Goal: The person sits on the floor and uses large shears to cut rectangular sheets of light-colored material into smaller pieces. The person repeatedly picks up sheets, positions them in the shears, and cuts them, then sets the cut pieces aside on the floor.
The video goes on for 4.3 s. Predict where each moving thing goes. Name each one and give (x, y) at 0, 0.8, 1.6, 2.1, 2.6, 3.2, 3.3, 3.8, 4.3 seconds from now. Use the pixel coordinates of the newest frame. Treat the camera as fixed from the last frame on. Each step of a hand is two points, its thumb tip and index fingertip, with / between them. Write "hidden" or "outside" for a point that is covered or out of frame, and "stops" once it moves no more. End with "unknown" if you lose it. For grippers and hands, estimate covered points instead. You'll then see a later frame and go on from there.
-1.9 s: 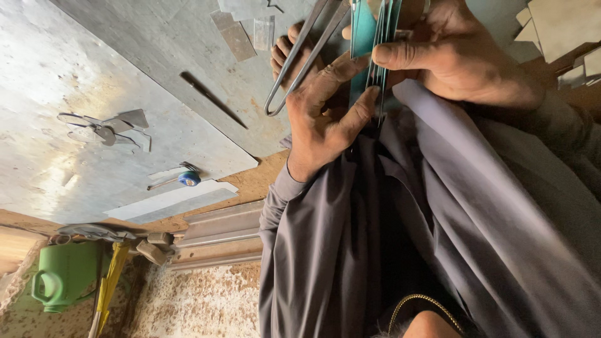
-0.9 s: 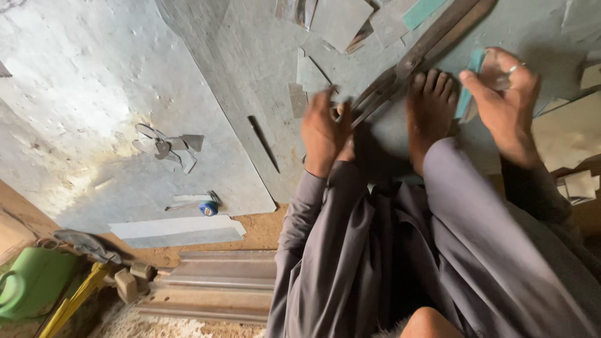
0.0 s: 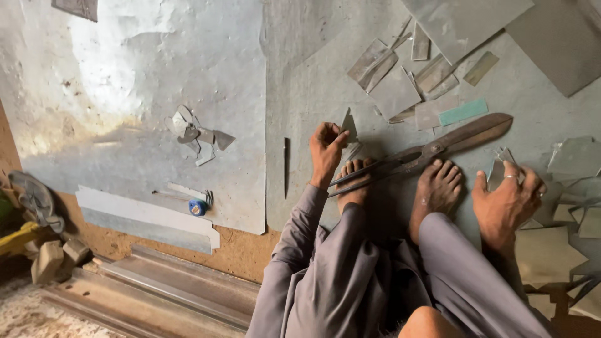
stack of cut sheet-metal triangles: (501, 169) outside stops
small notched metal template: (348, 127) (307, 23) (312, 47) (335, 71) (395, 125) (490, 154) (487, 154) (484, 156) (495, 152)
long metal strip with teal back: hidden hidden hidden outside (436, 80) (416, 121) (425, 119) (430, 117) (430, 119)
left hand: (347, 131)/(339, 133) (304, 34)/(298, 28) (308, 51)/(287, 31) (326, 87)/(325, 73) (409, 135)/(407, 123) (508, 152)/(508, 133) (511, 156)/(511, 132) (494, 159)/(504, 138) (503, 156)/(510, 135)
right hand: (480, 179)/(501, 172) (464, 108)/(474, 93) unknown

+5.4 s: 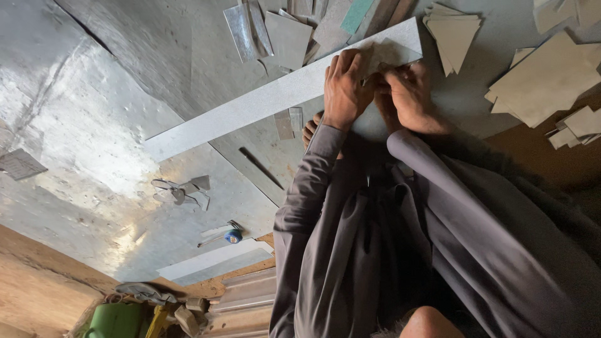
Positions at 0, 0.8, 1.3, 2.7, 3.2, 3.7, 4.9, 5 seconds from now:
large metal shears: (380, 19) (323, 119) (334, 106) (332, 100) (333, 95) (320, 99) (333, 100) (333, 99)
small notched metal template: (391, 53) (407, 38) (418, 29) (413, 26) (414, 20) (412, 16) (362, 46) (362, 46)
long metal strip with teal back: (285, 92) (264, 70) (253, 86) (247, 88) (241, 88) (217, 95) stops
triangular sheet-metal piece: hidden hidden hidden hidden hidden outside (358, 42) (358, 42)
left hand: (376, 81)/(365, 50) (289, 203)/(290, 192) (305, 189)/(306, 173) (303, 171)/(290, 170) (308, 169)/(297, 166) (296, 176)/(286, 184) (300, 195)/(291, 167) (300, 196)/(291, 168)
right hand: (383, 67)/(383, 72) (422, 2)/outside (401, 42)/(416, 42) (395, 43)/(412, 43) (393, 37)/(409, 39) (412, 27)/(422, 19) (366, 68)/(378, 75) (367, 69)/(377, 75)

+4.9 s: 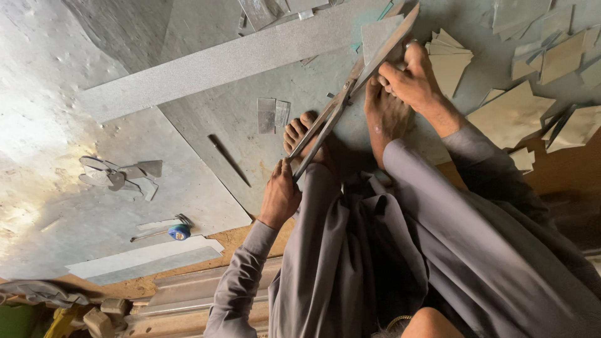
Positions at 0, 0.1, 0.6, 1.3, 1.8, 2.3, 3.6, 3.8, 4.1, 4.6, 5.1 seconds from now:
large metal shears: (349, 89) (349, 88) (350, 89) (343, 88) (325, 73) (310, 69) stops
stack of cut sheet-metal triangles: (449, 64) (449, 64) (449, 64) (449, 64) (449, 64) (449, 64) (411, 60) (406, 72) (411, 66) (424, 69) (418, 70)
small notched metal template: (382, 41) (382, 41) (383, 42) (374, 38) (398, 47) (361, 99) (270, 87) (252, 81) (248, 87) stops
triangular sheet-metal piece: (379, 37) (379, 37) (380, 39) (370, 36) (396, 44) (371, 92) (403, 70) hidden hidden hidden hidden
left hand: (290, 185)/(283, 155) (289, 185)/(283, 156) (289, 184)/(284, 155) (290, 164)/(277, 163) (274, 157)/(255, 163) (343, 118)/(331, 109) (271, 91)/(269, 92) (250, 88)/(231, 84) (326, 87)/(318, 70) (400, 79)/(415, 44) (394, 80)/(405, 50)
right hand: (382, 65)/(392, 73) (382, 65)/(392, 74) (382, 65)/(391, 68) (374, 65)/(385, 55) (393, 61)/(403, 56) (371, 103)/(375, 108) (394, 80)/(423, 60) (404, 81)/(416, 73) (413, 78)/(420, 71) (402, 83)/(422, 61) (399, 79)/(415, 62)

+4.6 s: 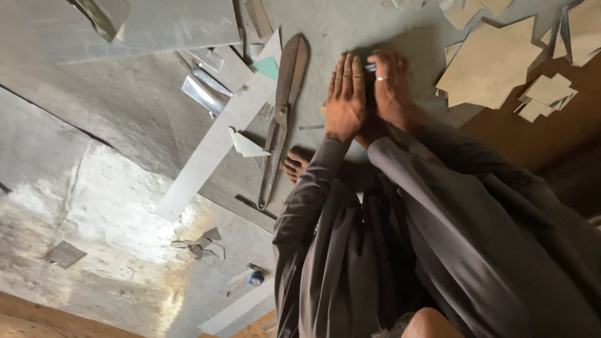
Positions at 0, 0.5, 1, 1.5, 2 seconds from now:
stack of cut sheet-metal triangles: (370, 68) (363, 73) (366, 74) (396, 78) (431, 97)
left hand: (360, 83)/(354, 51) (353, 87)/(347, 60) (360, 84)/(353, 59) (392, 101)/(384, 71) (418, 106)/(409, 75)
right hand: (368, 82)/(371, 59) (363, 81)/(364, 64) (364, 80)/(362, 66) (394, 90)/(398, 62) (427, 102)/(426, 82)

